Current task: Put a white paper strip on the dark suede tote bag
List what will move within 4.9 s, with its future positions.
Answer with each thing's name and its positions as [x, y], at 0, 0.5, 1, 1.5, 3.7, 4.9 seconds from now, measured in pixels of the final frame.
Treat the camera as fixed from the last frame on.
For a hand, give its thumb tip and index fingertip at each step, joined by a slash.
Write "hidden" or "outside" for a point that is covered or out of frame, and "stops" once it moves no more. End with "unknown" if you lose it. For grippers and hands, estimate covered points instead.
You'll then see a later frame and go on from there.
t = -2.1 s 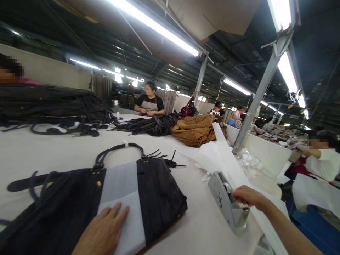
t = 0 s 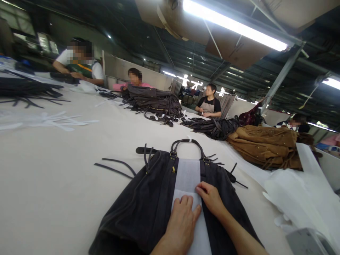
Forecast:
left hand: [194, 222]/[199, 208] [194, 221]/[200, 209] [194, 220]/[200, 208] [191, 219]/[197, 205] [184, 223]/[190, 210] [187, 224]/[184, 223]
right hand: [198, 188]/[196, 193] [200, 182]/[203, 182] [198, 184]/[202, 181] [200, 207]/[201, 180] unknown

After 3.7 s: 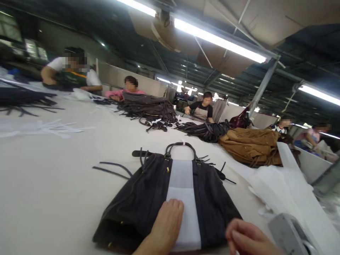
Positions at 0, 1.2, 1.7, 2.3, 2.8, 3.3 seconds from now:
left hand: [177, 217]/[183, 206] [181, 219]/[178, 219] stops

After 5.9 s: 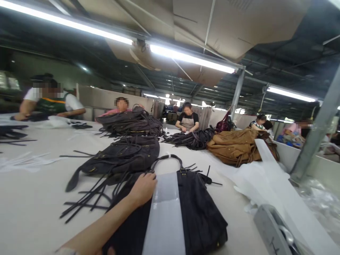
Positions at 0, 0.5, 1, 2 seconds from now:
dark suede tote bag: [166, 214] [162, 198] [162, 195] [162, 204]
left hand: [158, 186]/[161, 183] [203, 206]/[210, 209] [202, 199]/[207, 203] [215, 231]/[224, 213]

